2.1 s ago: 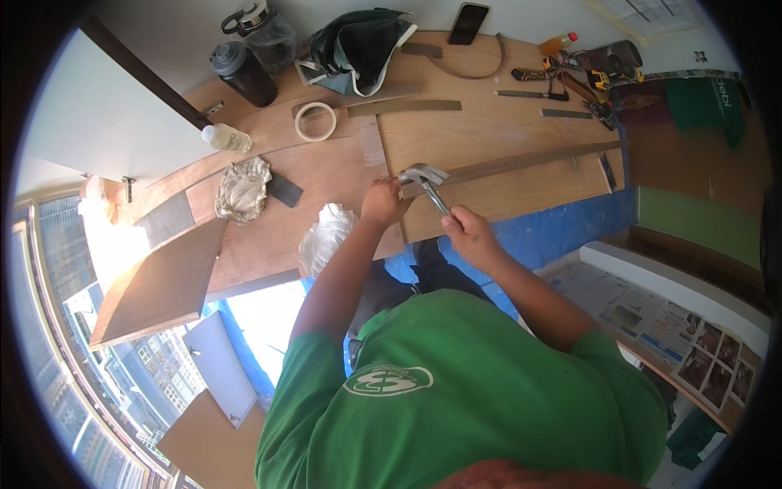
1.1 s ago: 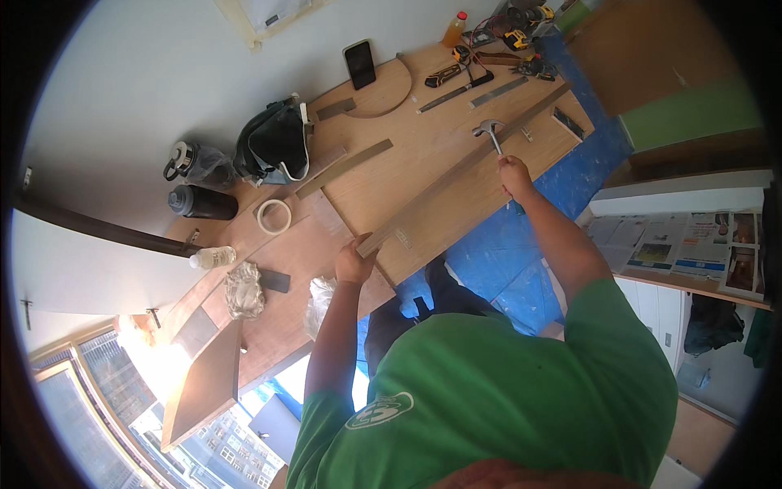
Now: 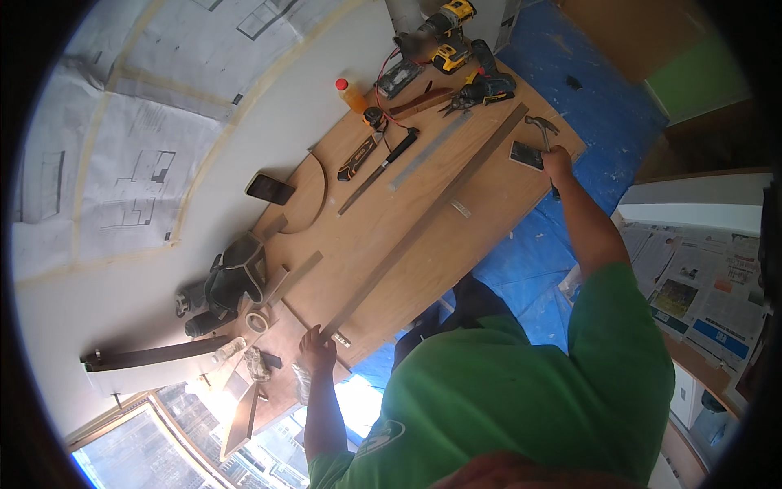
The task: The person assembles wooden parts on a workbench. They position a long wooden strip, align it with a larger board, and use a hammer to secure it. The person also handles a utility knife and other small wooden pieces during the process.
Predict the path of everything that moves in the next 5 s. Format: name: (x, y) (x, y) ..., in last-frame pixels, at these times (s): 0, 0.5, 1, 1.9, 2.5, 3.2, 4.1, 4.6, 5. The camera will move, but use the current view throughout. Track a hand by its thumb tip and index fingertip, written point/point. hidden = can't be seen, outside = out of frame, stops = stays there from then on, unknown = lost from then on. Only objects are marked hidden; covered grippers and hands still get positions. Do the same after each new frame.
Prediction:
claw hammer: (547, 144) (536, 132) stops
long white and wood-veneer panel with hinges: (430, 216) (420, 231) (413, 230) (430, 285) (434, 286) (419, 282) (407, 269) (412, 262) (393, 274)
left hand: (328, 340)/(318, 327) (374, 288)/(362, 277) (374, 284)/(362, 279) (409, 270)/(400, 286) (408, 284)/(396, 293) (402, 282)/(389, 276) (394, 293)/(385, 281) (401, 295)/(385, 267) (374, 317)/(366, 318)
right hand: (545, 152)/(545, 155) (534, 139)/(540, 138) (465, 189)/(464, 165) (510, 202)/(509, 202) (501, 218)/(504, 235) (492, 206)/(497, 221) (513, 201)/(522, 218) (520, 231)/(527, 244) (497, 159)/(505, 175)

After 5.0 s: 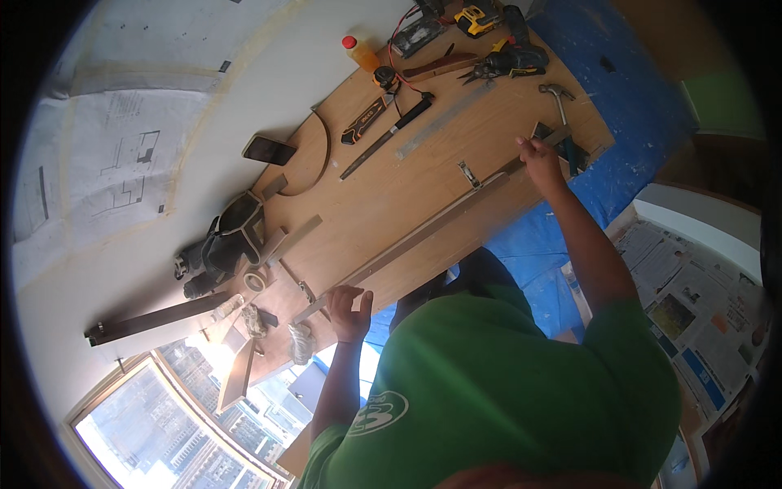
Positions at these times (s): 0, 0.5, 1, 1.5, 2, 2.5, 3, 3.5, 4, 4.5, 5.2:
black and orange utility knife: (364, 121) (356, 127) (352, 113) (364, 220) (347, 403) (444, 410) (600, 279) (601, 274) (588, 266) (602, 293) (585, 271)
left hand: (368, 293)/(360, 294) (402, 381)/(405, 389) (419, 385)/(422, 385) (385, 360)/(387, 362) (339, 402)/(334, 372) (435, 407)/(450, 375) (469, 376)/(474, 360) (492, 378)/(500, 362) (465, 265)/(460, 261) (467, 197)/(468, 192) (399, 245)/(399, 240)
right hand: (517, 140)/(523, 158) (356, 137)/(351, 128) (348, 124)/(340, 113) (404, 203)/(391, 202) (387, 410)/(360, 412) (450, 432)/(434, 399) (601, 284)/(589, 287) (607, 281)/(592, 282) (584, 280)/(581, 278) (598, 307)/(597, 308) (586, 286)/(587, 289)

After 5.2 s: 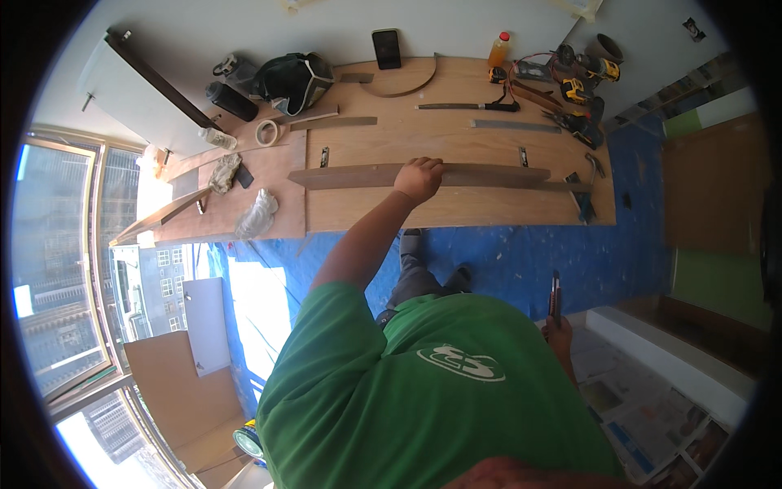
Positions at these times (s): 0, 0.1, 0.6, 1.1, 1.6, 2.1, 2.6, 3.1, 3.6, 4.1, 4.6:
black and orange utility knife: (555, 302) (556, 300) (557, 304) (560, 296) (555, 287) (554, 300) (556, 307) (557, 314) (555, 325) (550, 318) (543, 317)
left hand: (438, 173)/(440, 169) (421, 173)/(423, 167) (375, 172)/(376, 164) (379, 172)/(378, 166) (414, 186)/(416, 183) (417, 185)/(419, 181) (407, 222)/(408, 215) (452, 238)/(453, 235) (468, 228)/(469, 225) (484, 282)/(487, 273) (487, 319)/(499, 308)
right hand: (549, 316)/(548, 321) (550, 314)/(549, 318) (552, 317)/(552, 321) (553, 310)/(553, 314) (549, 299)/(551, 306) (548, 315)/(549, 319) (550, 321)/(552, 325) (551, 330)/(552, 332) (549, 340)/(550, 343) (545, 332)/(545, 336) (537, 327)/(537, 331)

